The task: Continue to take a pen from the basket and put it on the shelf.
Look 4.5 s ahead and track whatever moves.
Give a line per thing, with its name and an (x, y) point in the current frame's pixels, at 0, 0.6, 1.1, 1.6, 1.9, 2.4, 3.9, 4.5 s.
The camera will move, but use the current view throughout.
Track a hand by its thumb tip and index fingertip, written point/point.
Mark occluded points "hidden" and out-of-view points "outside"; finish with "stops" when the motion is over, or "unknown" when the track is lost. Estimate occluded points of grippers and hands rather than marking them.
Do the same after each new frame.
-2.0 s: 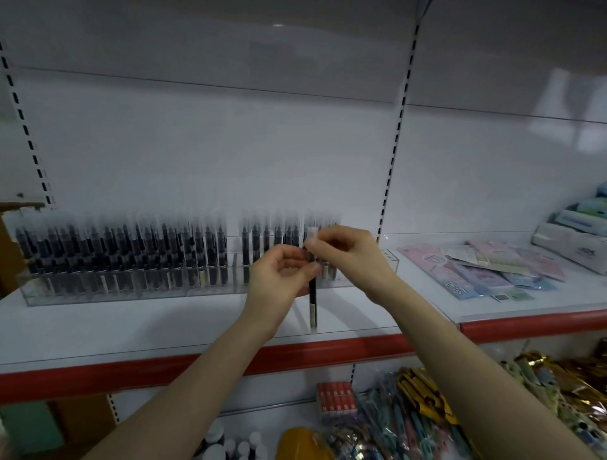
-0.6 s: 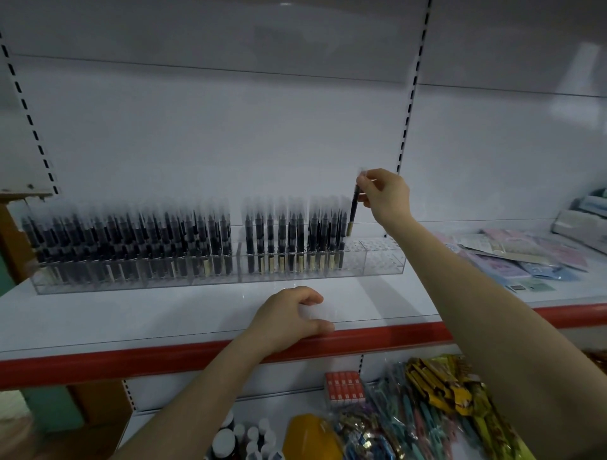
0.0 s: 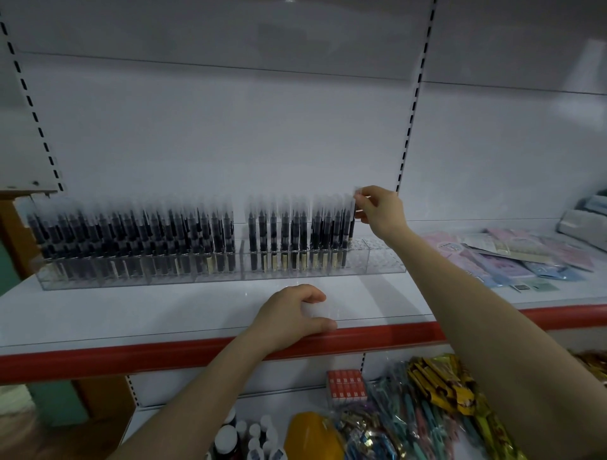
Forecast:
black pen with clear cap: hidden hidden hidden hidden hidden hidden outside (312, 305)
black pen with clear cap: hidden hidden hidden hidden hidden hidden (209, 396) (236, 262)
black pen with clear cap: hidden hidden hidden hidden hidden hidden (195, 373) (231, 239)
black pen with clear cap: hidden hidden hidden hidden hidden hidden (177, 403) (208, 261)
left hand: (337, 323)/(327, 294) (337, 322)/(327, 294) (337, 320)/(327, 292) (296, 440)/(298, 425) outside outside (198, 455)/outside (234, 297)/(234, 298)
right hand: (358, 192)/(355, 192) (357, 204)/(354, 205) (378, 214)/(374, 212) (338, 380)/(330, 395) outside outside outside (313, 279)/(312, 272)

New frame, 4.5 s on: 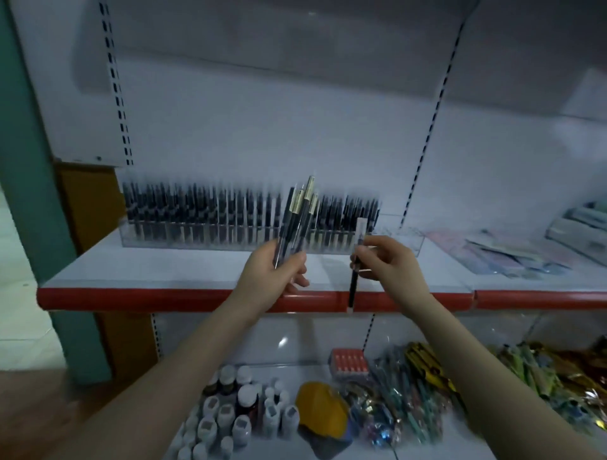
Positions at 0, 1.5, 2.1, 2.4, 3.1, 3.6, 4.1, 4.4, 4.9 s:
black pen with clear cap: (356, 267) (377, 221) hidden hidden hidden hidden hidden hidden hidden
black pen with clear cap: (305, 228) (328, 215) (345, 216) (346, 224) (402, 193) (389, 204) (380, 221) hidden hidden
black pen with clear cap: (303, 211) (319, 207) (323, 200) (329, 197) (335, 207) (335, 210) (340, 216) (354, 216) (401, 206)
black pen with clear cap: hidden (309, 212) (316, 207) (322, 205) (321, 206) (323, 207) (316, 210) (329, 207) (342, 210)
black pen with clear cap: (285, 226) (302, 216) (310, 209) (316, 206) (313, 208) (317, 209) (309, 213) (323, 209) (334, 209)
left hand: (302, 253)/(302, 255) (321, 235)/(322, 237) (332, 227)/(317, 221) (338, 224)/(334, 226) (329, 231)/(330, 220) (329, 233)/(334, 223) (328, 234)/(326, 223) (343, 228)/(341, 219) (342, 224)/(347, 227)
right hand: (358, 247)/(356, 242) (383, 210)/(381, 209) (373, 209)/(369, 212) (352, 226)/(348, 211) (403, 191)/(406, 183) (390, 204)/(390, 201) (381, 216)/(384, 212) (361, 218)/(360, 203) (397, 206)/(396, 202)

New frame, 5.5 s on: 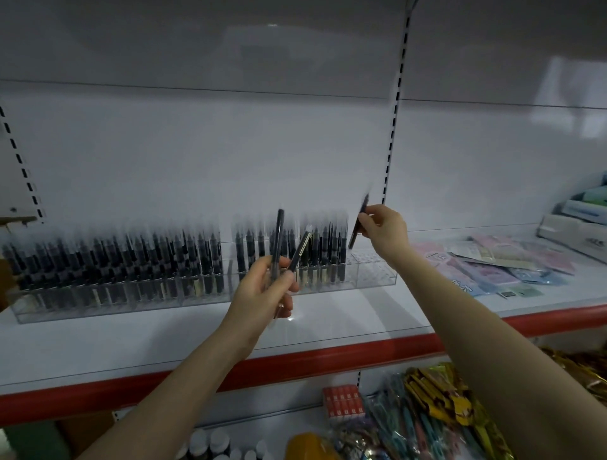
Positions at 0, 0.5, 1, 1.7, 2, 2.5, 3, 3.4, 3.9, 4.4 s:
black pen with clear cap: (359, 219) (349, 242) (348, 245) hidden hidden hidden hidden hidden hidden hidden
black pen with clear cap: (295, 263) (294, 275) (288, 286) (291, 259) (337, 244) (360, 224) (354, 234) (351, 242) hidden hidden
black pen with clear cap: (277, 246) (285, 252) (270, 248) (226, 218) (262, 240) (282, 252) (283, 255) (281, 258) (277, 253) (298, 251)
left hand: (290, 273)/(294, 263) (290, 278)/(294, 265) (292, 281)/(278, 236) (253, 241)/(248, 223) (278, 255)/(282, 255) (280, 260)/(286, 254) (286, 272)/(282, 258) (286, 273)/(281, 255) (287, 261)/(283, 252) (260, 234)/(259, 228)
right hand: (363, 215)/(360, 214) (352, 234)/(348, 237) (360, 227)/(357, 228) (316, 272)/(315, 266) (366, 219)/(363, 224) (366, 200)/(368, 194) (357, 213)/(362, 204) (353, 225)/(355, 217) (338, 236)/(333, 241) (327, 260)/(327, 259)

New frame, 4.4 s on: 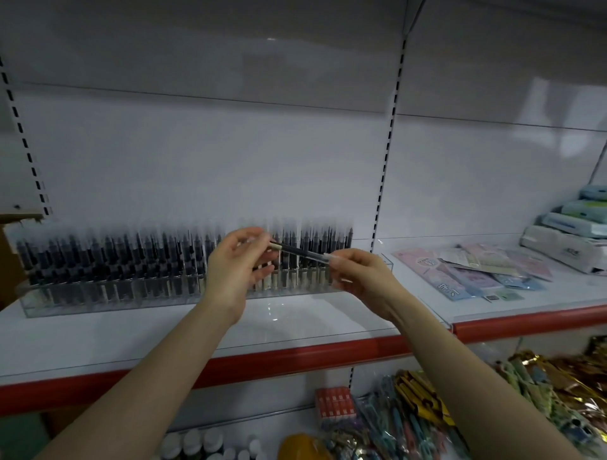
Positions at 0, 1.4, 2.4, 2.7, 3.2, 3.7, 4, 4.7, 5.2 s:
black pen with clear cap: (302, 252) (354, 230) (352, 251) (347, 255) hidden hidden hidden hidden hidden
left hand: (267, 235)/(266, 231) (326, 342)/(320, 329) (327, 343)/(320, 330) (324, 338)/(317, 322) outside outside outside outside outside
right hand: (328, 262)/(327, 261) (356, 204)/(356, 201) (352, 236)/(358, 232) (354, 243)/(349, 249) outside outside outside outside outside

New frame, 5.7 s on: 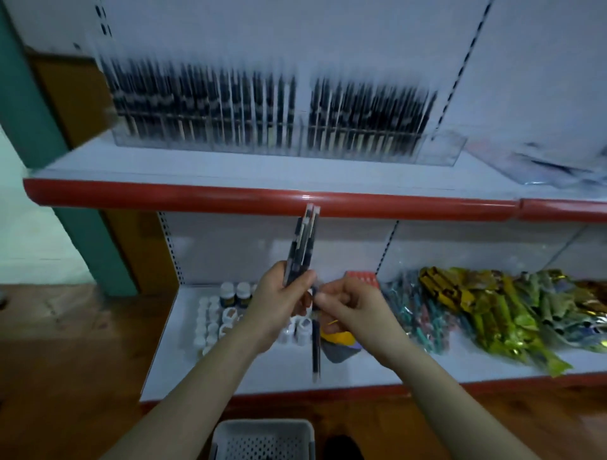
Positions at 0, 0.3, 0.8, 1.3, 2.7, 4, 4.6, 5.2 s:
black pen with clear cap: (316, 337) (332, 353) (378, 254) (443, 171) (441, 94) hidden hidden hidden
bunch of black pens: (301, 248) (305, 276) (356, 221) (379, 146) (413, 87) (418, 89) (418, 82) (403, 92)
black pen with clear cap: hidden hidden hidden hidden hidden (439, 93) (433, 124) (461, 101)
left hand: (312, 270)/(312, 280) (317, 309)/(316, 311) (365, 261)/(365, 257) (390, 177)/(387, 185) (418, 115)/(414, 124) (433, 110)/(436, 111) (438, 103)/(438, 113) (420, 101)/(407, 123)
right hand: (316, 296)/(317, 297) (330, 328)/(332, 328) (390, 228)/(389, 234) (464, 140)/(460, 149) (450, 76)/(448, 79) (437, 81)/(440, 81) (438, 122)/(438, 106) (466, 91)/(470, 79)

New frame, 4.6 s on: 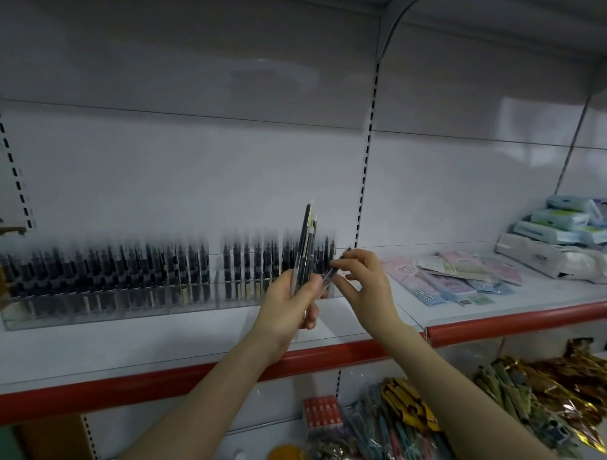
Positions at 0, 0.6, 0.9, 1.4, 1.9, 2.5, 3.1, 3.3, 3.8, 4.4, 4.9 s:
bunch of black pens: (303, 252) (298, 253) (297, 255) (296, 257) (292, 254) (280, 258) (279, 258) (285, 262) (284, 259) (292, 266) (292, 262)
black pen with clear cap: (328, 278) (355, 247) (346, 238) (337, 257) hidden hidden hidden hidden hidden hidden hidden
black pen with clear cap: hidden hidden hidden hidden (301, 256) (312, 263) (341, 262) (352, 246) (345, 240) (341, 254) (340, 262)
black pen with clear cap: hidden hidden hidden hidden hidden hidden (285, 268) (290, 274) (287, 270) (293, 277) (297, 276)
left hand: (319, 273)/(322, 281) (307, 268)/(305, 280) (302, 276)/(301, 287) (303, 280)/(301, 290) (298, 276)/(301, 281) (295, 276)/(295, 282) (284, 268)/(298, 282) (284, 271)/(301, 282) (290, 276)/(289, 284) (293, 288)/(297, 292) (296, 288)/(296, 282)
right hand: (332, 277)/(329, 263) (355, 240)/(358, 229) (350, 229)/(350, 223) (338, 253)/(339, 248) (336, 243)/(333, 247) (322, 250)/(326, 238) (338, 258)/(338, 249) (353, 239)/(357, 228) (347, 231)/(348, 225) (341, 246)/(344, 241) (341, 255)/(343, 251)

